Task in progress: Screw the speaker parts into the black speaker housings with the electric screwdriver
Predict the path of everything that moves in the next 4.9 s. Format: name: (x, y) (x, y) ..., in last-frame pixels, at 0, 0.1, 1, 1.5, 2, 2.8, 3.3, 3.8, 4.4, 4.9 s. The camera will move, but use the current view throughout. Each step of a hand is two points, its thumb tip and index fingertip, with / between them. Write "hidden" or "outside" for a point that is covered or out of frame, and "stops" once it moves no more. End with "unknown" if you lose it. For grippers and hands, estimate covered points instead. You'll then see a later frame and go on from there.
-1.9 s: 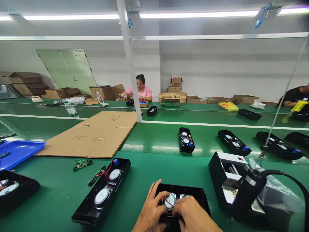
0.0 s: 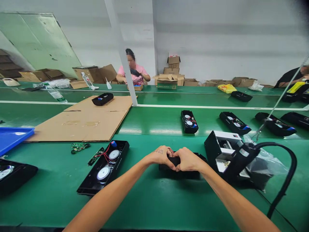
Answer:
left hand: (176, 173)/(167, 164) (176, 173)/(168, 164) (175, 171)/(169, 165) (177, 171)/(168, 164) (175, 172)/(167, 164) (177, 172)/(166, 161) (176, 170)/(167, 161) (177, 169)/(169, 161) (176, 169)/(168, 161) (176, 183)/(172, 176)
right hand: (178, 171)/(176, 167) (178, 172)/(176, 167) (177, 170)/(178, 168) (178, 171)/(180, 168) (177, 172)/(181, 166) (177, 171)/(180, 165) (177, 170)/(179, 164) (177, 169)/(181, 161) (182, 166)/(176, 160) (228, 161)/(241, 152)

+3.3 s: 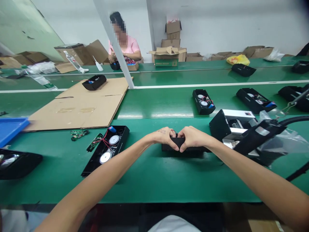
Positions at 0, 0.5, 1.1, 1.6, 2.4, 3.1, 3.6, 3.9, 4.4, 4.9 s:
black speaker housing with two drivers: (184, 143) (184, 144) (184, 143) (189, 150) (188, 154) (189, 148) (187, 146) stops
left hand: (179, 152)/(169, 144) (180, 151)/(171, 143) (180, 151)/(170, 143) (179, 163)/(175, 157) (178, 166)/(177, 163) (181, 160)/(175, 152) (182, 143)/(181, 140) (136, 161)/(116, 164) (157, 155)/(146, 157) (181, 156)/(174, 150)
right hand: (181, 152)/(182, 146) (180, 151)/(184, 143) (185, 148)/(179, 142) (241, 142)/(262, 131) (220, 157)/(215, 153) (190, 146)/(180, 152) (183, 153)/(184, 147) (183, 154)/(184, 147) (182, 152)/(184, 147) (184, 151)/(179, 146)

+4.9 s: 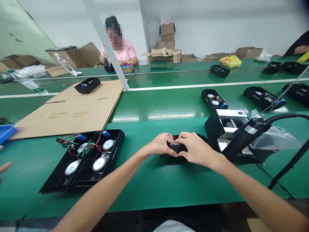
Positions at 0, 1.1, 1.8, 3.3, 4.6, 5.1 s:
black speaker housing with two drivers: (183, 148) (186, 153) (186, 155) (185, 155) (188, 153) (188, 153)
black corded electric screwdriver: (244, 138) (304, 135) (303, 162) (244, 161) hidden hidden
left hand: (178, 158)/(171, 152) (177, 164)/(176, 163) (180, 167)/(177, 165) (178, 164)/(177, 164) (197, 189)/(194, 181) (197, 193)/(196, 193)
right hand: (181, 153)/(175, 148) (262, 126)/(273, 127) (268, 153)/(270, 151) (210, 153)/(215, 156) unknown

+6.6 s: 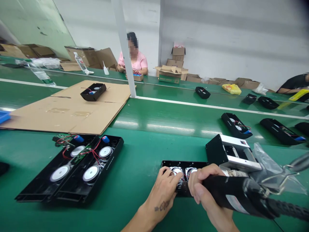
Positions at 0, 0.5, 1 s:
left hand: (170, 191)/(184, 178) (178, 193)/(183, 182) (183, 195)/(183, 194)

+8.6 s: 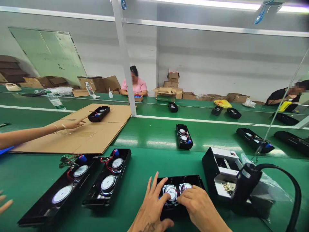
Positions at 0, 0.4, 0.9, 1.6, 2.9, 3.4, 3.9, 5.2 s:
black speaker housing with two drivers: (180, 195) (181, 195) (181, 191) (178, 184) (180, 195) (180, 194) (183, 193) (179, 196)
black corded electric screwdriver: (246, 184) (246, 184) (246, 184) (246, 184) (246, 185) (299, 203) (253, 189) (200, 190)
left hand: (167, 220)/(169, 200) (162, 211)/(168, 204) (164, 209)/(173, 203) (173, 196)/(166, 188) (168, 210)/(169, 207) (167, 206)/(169, 205) (173, 208)/(173, 204) (177, 210)/(182, 203)
right hand: (183, 198)/(176, 203) (183, 204)/(174, 211) (185, 208)/(175, 207) (176, 196)/(176, 190) (242, 187)/(254, 180) (255, 184)/(266, 187) (230, 183)/(237, 187) (180, 189)/(183, 189)

